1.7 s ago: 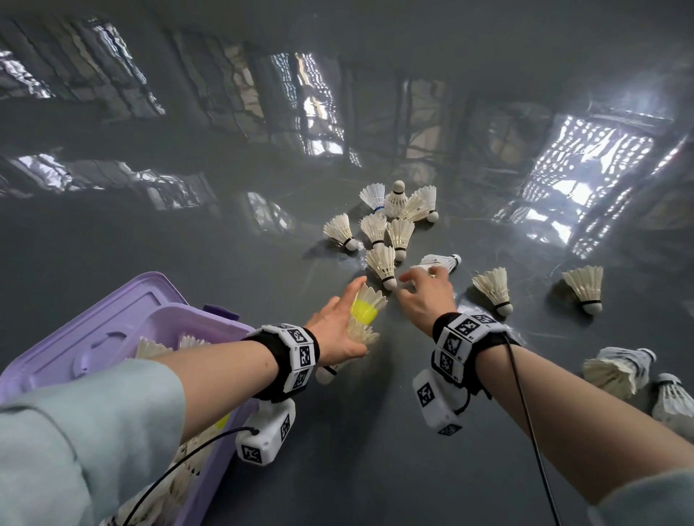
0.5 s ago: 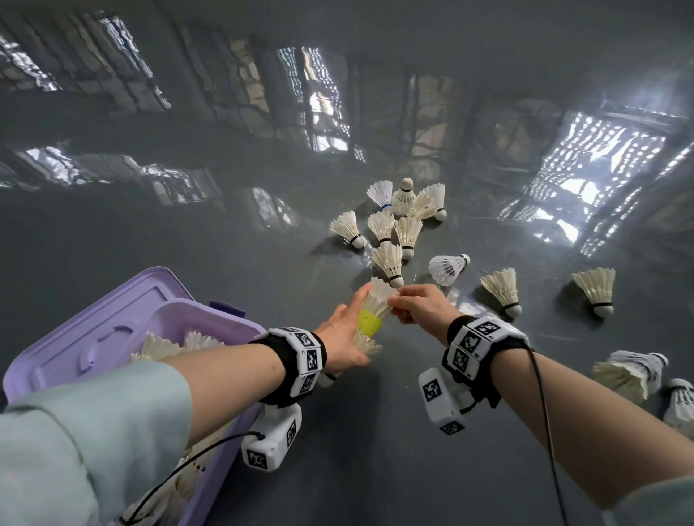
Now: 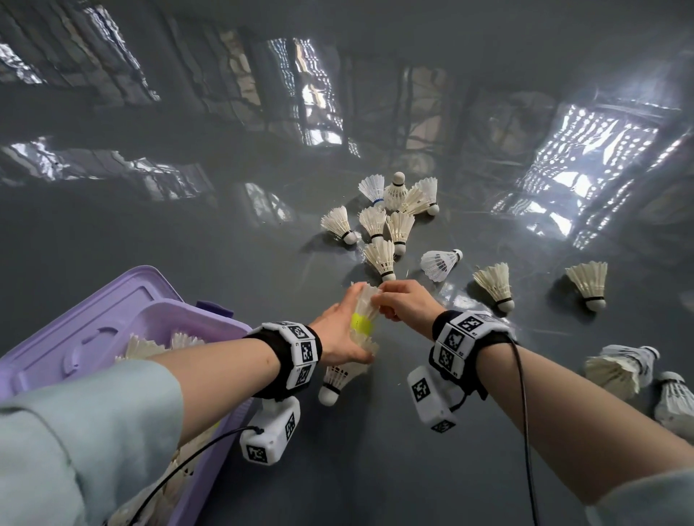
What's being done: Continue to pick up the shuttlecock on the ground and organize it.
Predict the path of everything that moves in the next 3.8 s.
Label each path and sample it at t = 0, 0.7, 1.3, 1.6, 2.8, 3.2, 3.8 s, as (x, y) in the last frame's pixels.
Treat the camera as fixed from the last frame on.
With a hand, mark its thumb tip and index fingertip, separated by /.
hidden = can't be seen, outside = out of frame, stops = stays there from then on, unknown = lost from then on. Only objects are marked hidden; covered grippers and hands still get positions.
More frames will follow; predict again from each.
stack of white shuttlecocks with one yellow: (356, 338) (358, 340) (350, 345) (349, 346) (355, 355) (361, 342) (372, 341)
bright white shuttlecock: (440, 264) (442, 258) (372, 281) (364, 297) (377, 312) (383, 296) (392, 295)
cream feather shuttlecock: (496, 286) (496, 286) (496, 286) (496, 286) (496, 286) (494, 278) (466, 362)
left hand: (376, 356)/(363, 279) (374, 355)/(362, 281) (362, 366)/(356, 283) (363, 369)/(357, 276) (368, 376)/(374, 288) (376, 358)/(373, 274) (387, 358)/(376, 276)
right hand: (371, 294)/(371, 303) (443, 281)/(447, 274) (388, 274)/(386, 280) (378, 296)/(379, 303) (374, 296)/(374, 305) (483, 301)/(517, 277) (450, 319)/(439, 277)

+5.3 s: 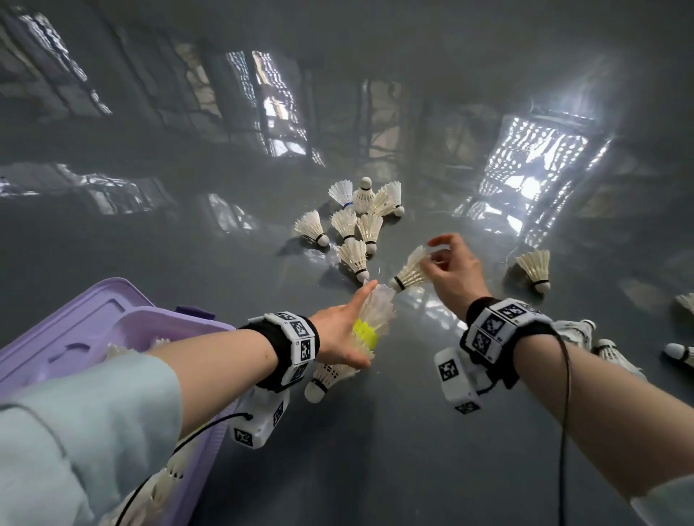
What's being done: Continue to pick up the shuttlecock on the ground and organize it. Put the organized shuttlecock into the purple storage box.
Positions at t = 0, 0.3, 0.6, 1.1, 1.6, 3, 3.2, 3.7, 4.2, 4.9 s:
stack of white shuttlecocks with one yellow: (358, 342) (343, 339) (285, 296) (156, 398) (164, 452) (163, 464) stops
cream feather shuttlecock: (412, 269) (378, 281) (325, 234) (185, 317) (184, 376) (204, 378) (204, 378) hidden hidden hidden
cream feather shuttlecock: (355, 259) (355, 259) (355, 259) (355, 259) (355, 259) (347, 259) (352, 277) (225, 283) (198, 332) (197, 359)
left hand: (371, 360)/(376, 277) (354, 360)/(371, 276) (303, 315)/(286, 229) (184, 413)/(145, 337) (175, 460)/(162, 387) (190, 323)/(178, 334) (201, 283)/(187, 294) (201, 369)/(211, 361) (163, 370)/(195, 358) (166, 351)/(188, 320)
right hand: (423, 260)/(429, 246) (388, 274)/(382, 265) (336, 233)/(334, 228) (206, 305)/(201, 315) (205, 358)/(211, 367) (358, 272)/(344, 237) (348, 268)/(346, 252) (233, 273)/(235, 284) (201, 323)/(214, 331) (201, 343)/(215, 350)

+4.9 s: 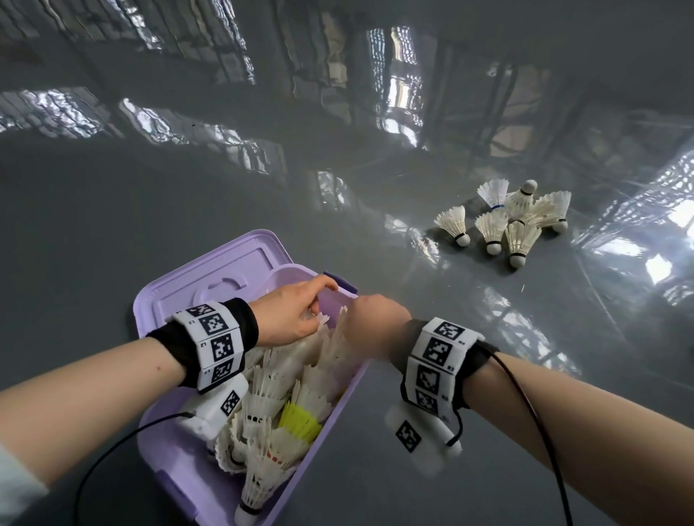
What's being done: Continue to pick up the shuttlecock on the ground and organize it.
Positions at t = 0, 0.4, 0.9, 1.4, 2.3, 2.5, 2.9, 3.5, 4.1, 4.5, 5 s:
white feather shuttlecock: (453, 224) (453, 224) (453, 224) (461, 228) (301, 262) (297, 282) (287, 302) hidden hidden hidden hidden
white feather shuttlecock: (492, 231) (492, 231) (492, 231) (492, 231) (492, 231) (492, 231) (492, 231) (492, 231) (491, 216) (513, 227) (476, 245)
cream feather shuttlecock: (520, 242) (520, 242) (520, 242) (520, 242) (520, 242) (520, 242) (520, 242) (520, 242) (513, 243) (513, 256) (542, 290)
left hand: (319, 315)/(340, 291) (328, 312)/(352, 298) (431, 229)/(430, 212) (463, 236)/(444, 214) (299, 263)/(297, 262) (294, 283)/(283, 283) (301, 285)/(296, 287) (431, 222)/(434, 215) (496, 252)/(495, 201) (501, 251)/(500, 239) (479, 261)/(470, 260)
right hand: (350, 318)/(364, 329) (372, 298)/(368, 287) (504, 292)/(503, 276) (568, 316)/(568, 296) (505, 289)/(499, 274) (512, 295)/(506, 279) (518, 296)/(513, 281) (545, 261)/(546, 249) (520, 254)/(531, 228) (517, 266)/(515, 270) (552, 282)/(550, 292)

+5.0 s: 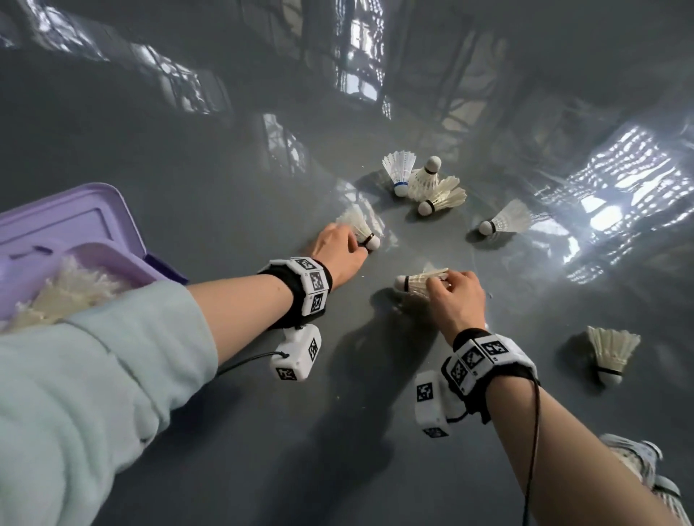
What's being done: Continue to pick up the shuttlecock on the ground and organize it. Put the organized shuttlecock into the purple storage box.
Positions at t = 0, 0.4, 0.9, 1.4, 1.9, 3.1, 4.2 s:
white feather shuttlecock: (359, 228) (365, 232) (246, 188) (99, 216) (104, 237) (85, 285) hidden
cream feather shuttlecock: (423, 283) (425, 272) (328, 228) (122, 263) (129, 299) (135, 294) hidden
left hand: (360, 246)/(353, 244) (360, 236)/(361, 217) (251, 180)/(254, 152) (105, 217)/(101, 203) (111, 229)/(113, 219) (91, 255)/(107, 263) (321, 241)/(328, 235)
right hand: (432, 276)/(431, 285) (431, 273)/(431, 277) (340, 239)/(344, 236) (145, 278)/(145, 293) (155, 300)/(147, 312) (283, 255)/(275, 248) (550, 322)/(573, 303)

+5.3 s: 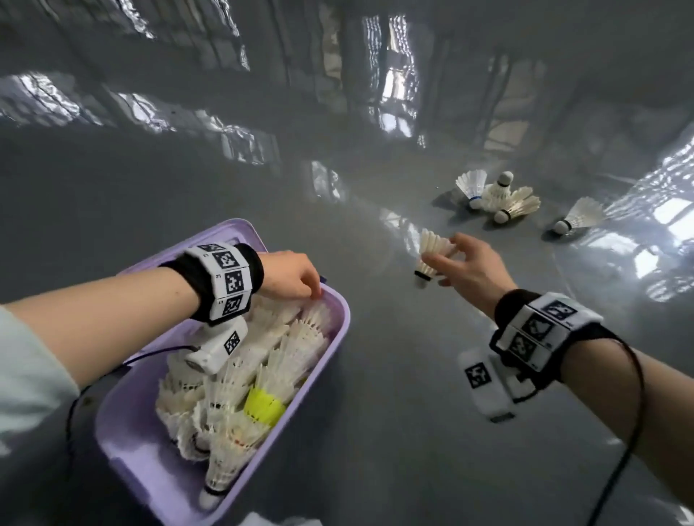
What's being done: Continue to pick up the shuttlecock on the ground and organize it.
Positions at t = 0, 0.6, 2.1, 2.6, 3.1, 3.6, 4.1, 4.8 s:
cream feather shuttlecock: (434, 255) (318, 279) (314, 317) (314, 317) (314, 317) (314, 317) hidden hidden
left hand: (304, 289)/(317, 300) (297, 319)/(313, 316) (286, 286)/(305, 293) (258, 262)/(255, 268) (242, 289)/(238, 299) (271, 261)/(268, 271) (385, 220)/(391, 217) (472, 227)/(475, 198)
right hand: (422, 255)/(436, 253) (319, 277)/(330, 282) (351, 296)/(324, 275) (328, 327)/(321, 303) (308, 338)/(302, 329) (332, 309)/(317, 289) (524, 253)/(520, 243) (544, 239)/(571, 201)

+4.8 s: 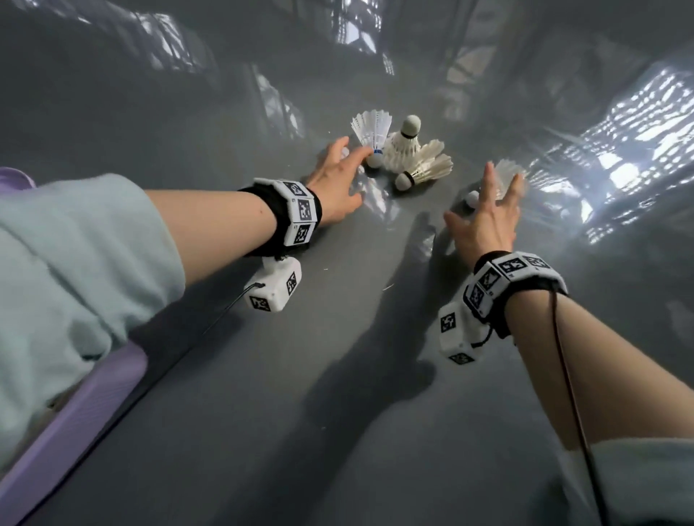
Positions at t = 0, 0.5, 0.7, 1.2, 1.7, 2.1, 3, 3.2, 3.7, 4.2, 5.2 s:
white shuttlecock with blue band: (372, 134) (372, 134) (379, 130) (342, 182) (290, 254) (231, 338) (243, 320) (243, 320) (243, 320) (275, 307) (259, 363)
white feather shuttlecock: (403, 143) (403, 143) (413, 142) (378, 213) (314, 326) (288, 326) (281, 385) (271, 377) (246, 367) (205, 384) (244, 405)
cream feather shuttlecock: (424, 167) (424, 167) (431, 167) (393, 236) (376, 356) stops
white feather shuttlecock: (497, 182) (488, 185) (488, 185) (481, 186) (385, 318) (416, 330) (315, 359) (297, 368) (258, 353) (218, 367) (253, 384)
left hand: (358, 197)/(367, 154) (446, 168)/(411, 106) (450, 176)/(413, 138) (409, 231)/(375, 202) (327, 331)/(310, 306) (307, 310)/(276, 320) (263, 433)/(287, 406) (260, 438)/(277, 384) (266, 397)/(271, 342) (226, 412)/(217, 348) (259, 402)/(270, 337)
right hand: (449, 217)/(487, 166) (447, 214)/(465, 204) (446, 213)/(464, 204) (467, 221)/(462, 205) (381, 342)/(379, 316) (383, 342)/(395, 340) (305, 370)/(329, 343) (307, 371)/(311, 346) (291, 332)/(300, 348) (291, 310)/(282, 296) (327, 396)/(320, 333)

